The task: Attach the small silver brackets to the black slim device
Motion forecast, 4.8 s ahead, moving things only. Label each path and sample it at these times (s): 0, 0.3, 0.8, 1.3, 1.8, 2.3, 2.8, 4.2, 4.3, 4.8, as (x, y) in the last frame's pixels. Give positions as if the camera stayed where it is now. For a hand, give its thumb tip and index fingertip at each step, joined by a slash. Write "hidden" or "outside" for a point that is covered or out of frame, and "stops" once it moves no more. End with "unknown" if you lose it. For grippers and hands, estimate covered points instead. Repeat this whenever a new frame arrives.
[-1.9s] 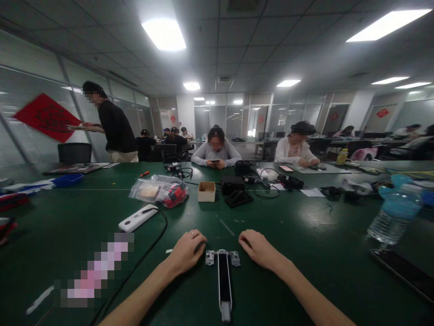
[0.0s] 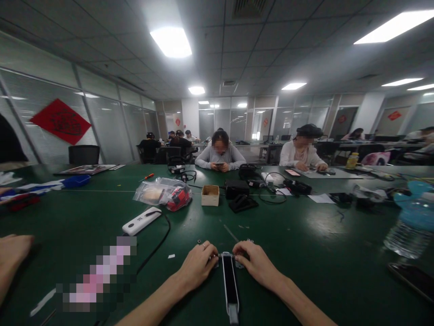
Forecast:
left hand: (216, 258)/(217, 258) (208, 249)/(209, 245) (198, 243)/(200, 246) (212, 252)/(214, 257) (213, 253)/(217, 257) (213, 254)/(217, 255) (215, 257)/(218, 256) stops
right hand: (238, 257)/(233, 255) (238, 256)/(234, 254) (240, 255)/(235, 255) (238, 256)/(234, 256) (238, 256)/(234, 256) (238, 256)/(234, 257) (238, 255)/(234, 256) (253, 241)/(251, 242) (253, 242)/(251, 243) (240, 254)/(235, 254)

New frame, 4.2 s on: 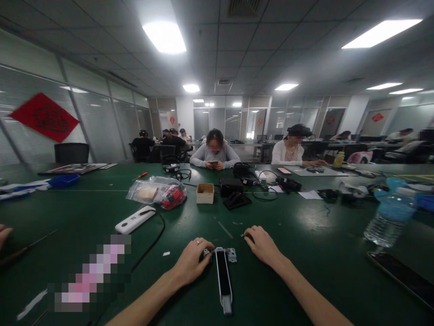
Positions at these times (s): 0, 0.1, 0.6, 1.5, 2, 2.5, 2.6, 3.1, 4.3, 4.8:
right hand: (246, 237)/(244, 238) (246, 237)/(244, 238) (233, 249)/(228, 249) (232, 251)/(229, 252) (232, 248)/(228, 252) (232, 250)/(230, 252) (232, 251)/(230, 252) (232, 251)/(231, 252) (235, 245)/(231, 249) (237, 248)/(231, 252)

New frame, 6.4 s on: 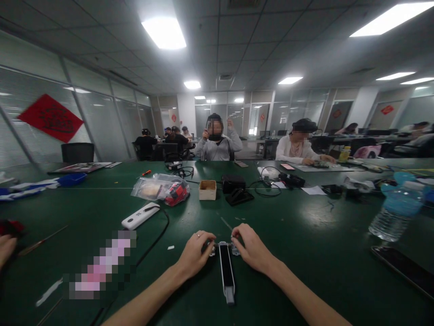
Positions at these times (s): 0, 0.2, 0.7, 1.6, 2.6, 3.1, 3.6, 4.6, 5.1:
black slim device with white frame: (227, 269) (227, 269) (227, 269) (227, 269) (227, 269) (227, 269) (227, 269) (227, 269) (234, 250)
small silver bracket: (235, 249) (235, 249) (235, 249) (235, 249) (235, 249) (235, 249) (235, 249) (235, 249) (230, 235)
left hand: (212, 243)/(216, 242) (220, 248)/(221, 248) (220, 249)/(221, 248) (212, 247)/(216, 247) (212, 247)/(214, 243) (212, 246)/(215, 241) (212, 245)/(216, 244) (212, 247)/(215, 247) (208, 240)/(211, 240)
right hand: (234, 238)/(232, 239) (224, 249)/(222, 249) (224, 249)/(223, 248) (232, 243)/(230, 246) (233, 243)/(231, 246) outside unknown

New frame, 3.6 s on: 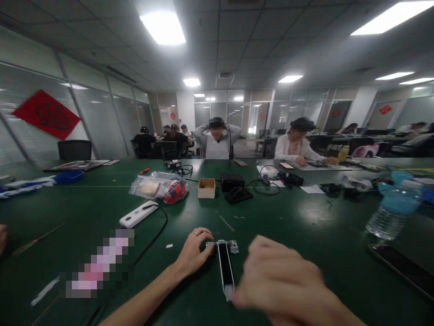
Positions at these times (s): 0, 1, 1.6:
black slim device with white frame: (225, 267) (225, 267) (233, 249)
small silver bracket: (234, 246) (234, 248) (230, 234)

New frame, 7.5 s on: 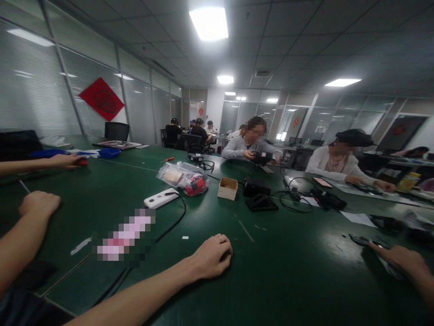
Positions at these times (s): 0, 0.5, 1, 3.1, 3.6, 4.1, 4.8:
black slim device with white frame: hidden (387, 258) (381, 239) (328, 254) (249, 292) (243, 286) (243, 286)
small silver bracket: hidden (357, 241) (344, 233) stops

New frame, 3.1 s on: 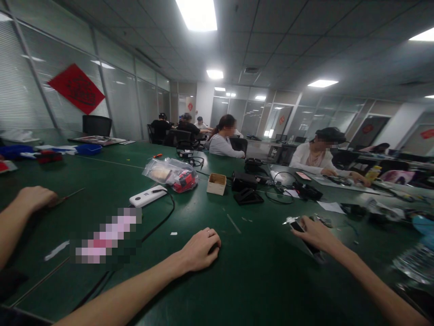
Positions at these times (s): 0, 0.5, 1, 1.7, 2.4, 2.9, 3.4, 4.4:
black slim device with white frame: (304, 238) (235, 278) (229, 274) stops
right hand: (293, 228)/(301, 228) (226, 259)/(233, 253) (240, 253)/(238, 253) (238, 249)/(236, 250) stops

